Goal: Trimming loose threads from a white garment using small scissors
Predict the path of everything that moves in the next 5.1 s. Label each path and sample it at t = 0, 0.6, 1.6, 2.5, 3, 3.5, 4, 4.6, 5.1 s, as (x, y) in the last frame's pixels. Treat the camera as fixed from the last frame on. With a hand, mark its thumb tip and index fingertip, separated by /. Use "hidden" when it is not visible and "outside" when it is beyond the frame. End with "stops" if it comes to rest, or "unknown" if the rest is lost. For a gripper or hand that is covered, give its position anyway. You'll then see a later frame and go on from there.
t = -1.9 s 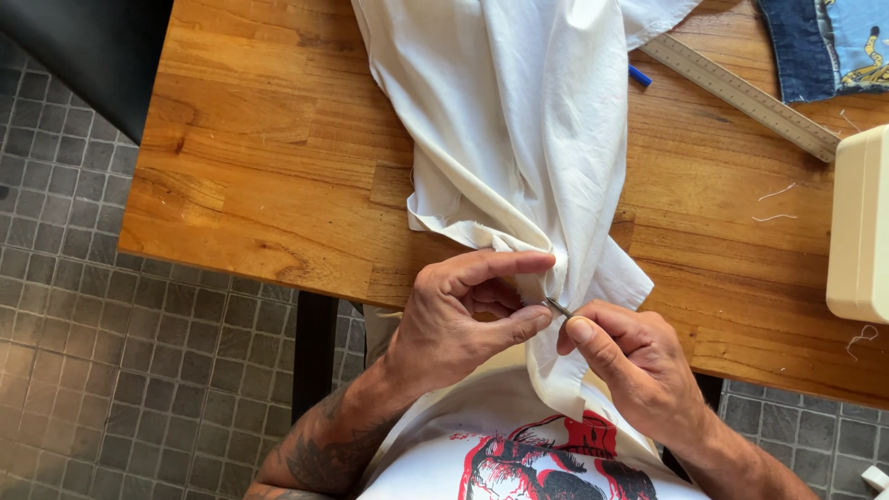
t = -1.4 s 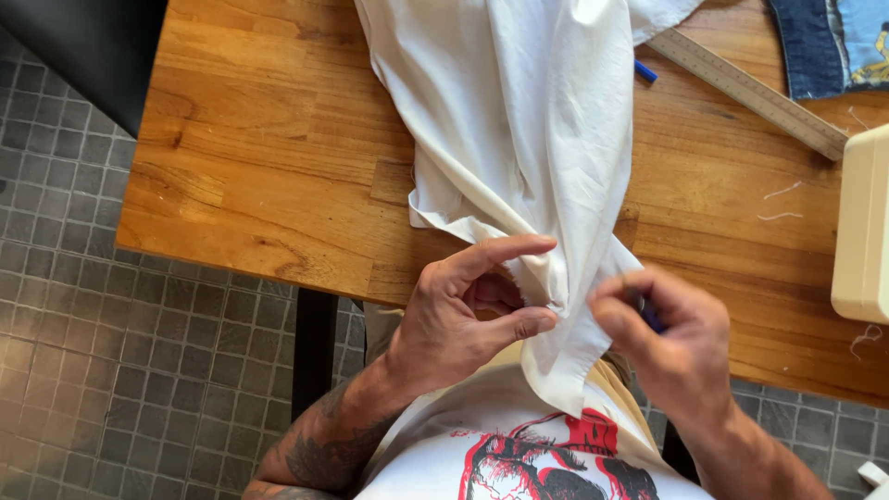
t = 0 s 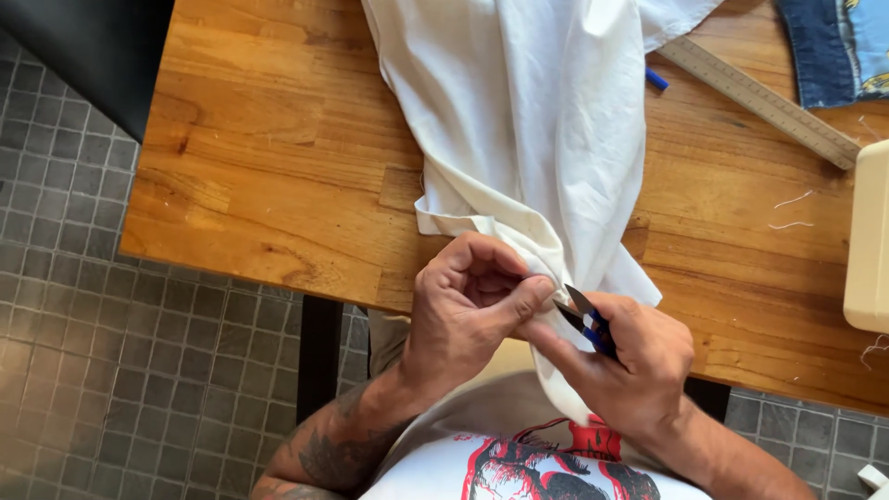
small blue-handled thread snips: (592, 324) (632, 324) (637, 376) (613, 374) (605, 341) (597, 349) (638, 320) (633, 306) (596, 300)
left hand: (546, 284)/(521, 272) (549, 287)/(539, 272) (564, 308)/(568, 305) (569, 313)/(560, 316) (535, 326)/(561, 326) (525, 316)/(555, 332) (537, 350)/(553, 338) stops
right hand: (527, 324)/(569, 306) (584, 321)/(593, 328) (570, 374)/(592, 358) (597, 396)/(588, 345) (604, 364)/(609, 333) (592, 372)/(601, 345) (589, 332)/(597, 322) (589, 308)/(593, 310) (557, 324)/(561, 307)

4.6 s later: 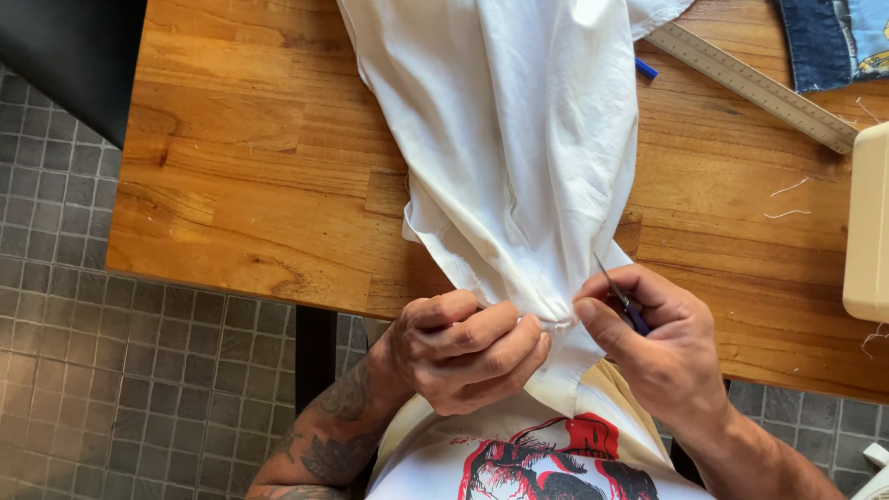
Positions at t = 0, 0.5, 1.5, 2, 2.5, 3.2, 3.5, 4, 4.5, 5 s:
small blue-handled thread snips: (625, 304) (588, 298) (599, 356) (600, 360) (601, 359) (595, 357) (597, 356) (598, 358) (592, 357) (585, 352)
left hand: (527, 354)/(544, 338) (525, 357)/(542, 342) (512, 351)/(533, 338) (517, 373)/(536, 347) (518, 373)/(538, 345) (514, 373)/(533, 354) (517, 368)/(537, 350) (522, 374)/(542, 356) (523, 385)/(542, 366) (517, 385)/(539, 365)
right hand: (581, 308)/(585, 309) (549, 325)/(553, 307) (586, 377)/(586, 356) (587, 375)/(603, 388) (584, 371)/(602, 383) (579, 367)/(582, 389) (578, 366)/(577, 380) (579, 370)/(578, 387) (586, 366)/(590, 394) (581, 354)/(583, 392)

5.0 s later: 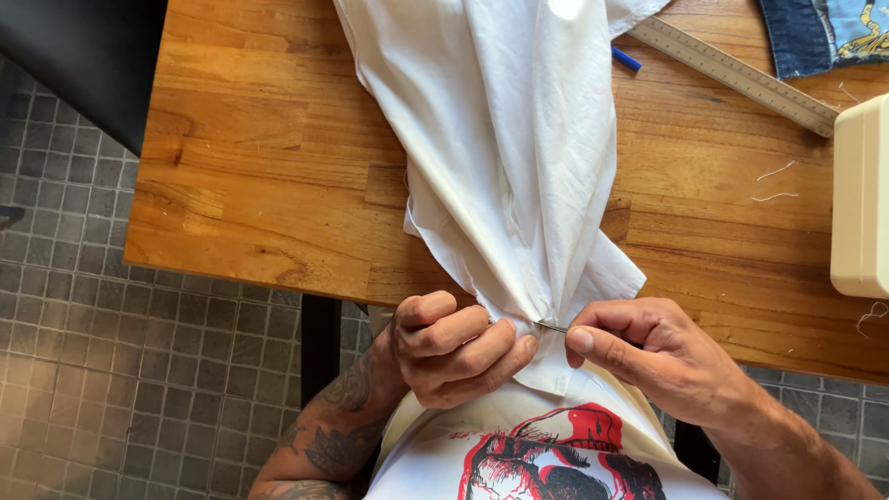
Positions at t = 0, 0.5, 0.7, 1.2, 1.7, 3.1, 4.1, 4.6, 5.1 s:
white garment: (506, 158) (507, 163) (507, 161) (509, 164) (509, 163) (542, 158) (648, 95) (802, 9) (798, 33)
small blue-handled thread snips: (578, 333) (582, 338) (580, 336) (582, 339) (592, 336) (678, 273) (862, 119) (832, 188) (807, 246)
left hand: (506, 357)/(529, 339) (514, 360)/(532, 341) (512, 359)/(533, 343) (517, 363)/(536, 344) (510, 341)/(539, 336) (577, 222)/(570, 242) (626, 23)/outside outside outside
right hand: (574, 335)/(577, 373) (571, 345)/(577, 375) (574, 344)/(577, 376) (575, 344)/(578, 377) (578, 349)/(572, 363) (644, 271)/(640, 294) (808, 72)/(792, 79) unknown

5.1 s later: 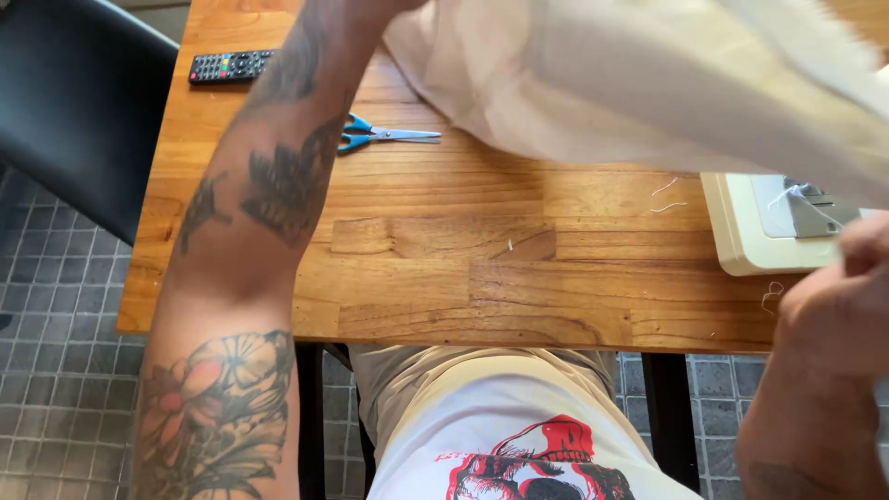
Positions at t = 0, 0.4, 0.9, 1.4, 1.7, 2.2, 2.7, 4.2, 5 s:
white garment: (632, 76) (511, 132) (493, 157) (477, 174) stops
small blue-handled thread snips: (678, 227) (677, 263) (574, 348) (537, 349) (538, 346) (521, 342) (520, 343) (533, 351) (529, 348)
left hand: (443, 28)/(433, 7) (486, 208)/(471, 206) (527, 311)/(523, 308) (497, 330)/(480, 333) (488, 331)/(479, 327) (498, 337)/(494, 323) (500, 339)/(496, 329) (503, 338)/(491, 338) (503, 340)/(488, 338)
right hand: (853, 241)/(880, 291) (631, 244)/(654, 246) (533, 333)/(553, 323) (550, 355)/(538, 388) (541, 344)/(550, 380) (533, 351)/(540, 383) (529, 353)/(543, 386) (540, 349)/(545, 391) (539, 352)/(548, 391)

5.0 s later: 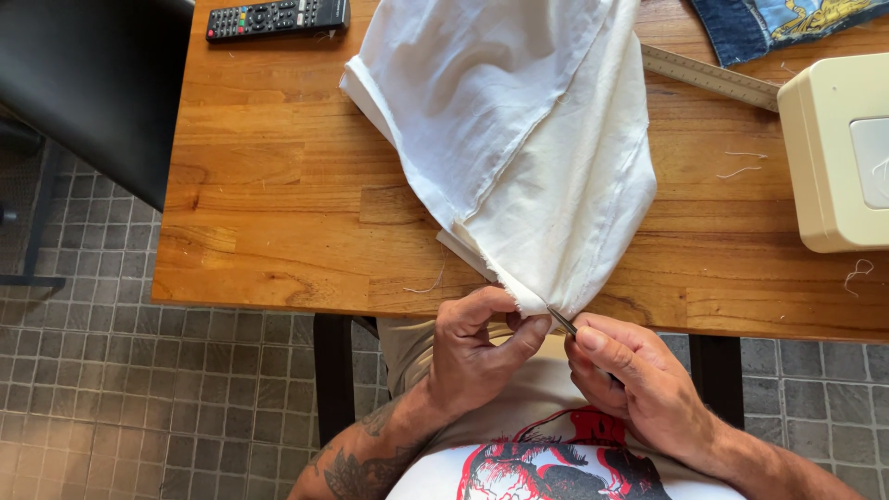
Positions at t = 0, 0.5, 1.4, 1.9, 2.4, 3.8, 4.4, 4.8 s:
small blue-handled thread snips: (572, 329) (565, 325) (571, 326) (571, 323) (620, 306) (598, 297) (569, 334) (565, 329)
right hand: (584, 334)/(592, 375) (576, 333)/(595, 372) (581, 327)/(586, 372) (581, 324)/(587, 370) (611, 313)/(610, 329) (591, 307)/(587, 330) (584, 341)/(609, 385) (579, 335)/(603, 381)

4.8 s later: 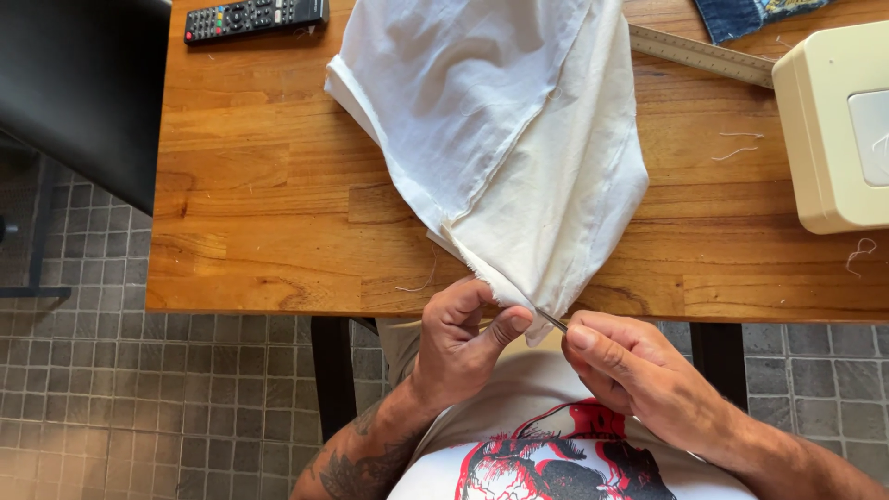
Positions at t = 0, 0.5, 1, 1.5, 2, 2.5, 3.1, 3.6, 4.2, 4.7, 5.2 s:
small blue-handled thread snips: (561, 325) (556, 325) (549, 322) (551, 325) (556, 326) (550, 323) (545, 321) (547, 320) (576, 286) (586, 295) (586, 309)
left hand: (528, 316)/(517, 320) (523, 315)/(514, 321) (520, 317)/(506, 327) (517, 318)/(509, 326) (517, 319)/(508, 324) (520, 319)/(508, 325) (521, 319)/(511, 327) (525, 318)/(510, 329) (517, 315)/(499, 330) (522, 306)/(511, 321) (524, 295)/(518, 303)
right hand: (574, 331)/(602, 376) (568, 330)/(596, 376) (557, 333)/(585, 368) (565, 331)/(591, 373) (568, 327)/(584, 370) (562, 328)/(592, 371) (558, 329)/(580, 371) (558, 332)/(574, 371) (546, 305)/(534, 275) (568, 281)/(547, 281) (568, 271)/(551, 284)

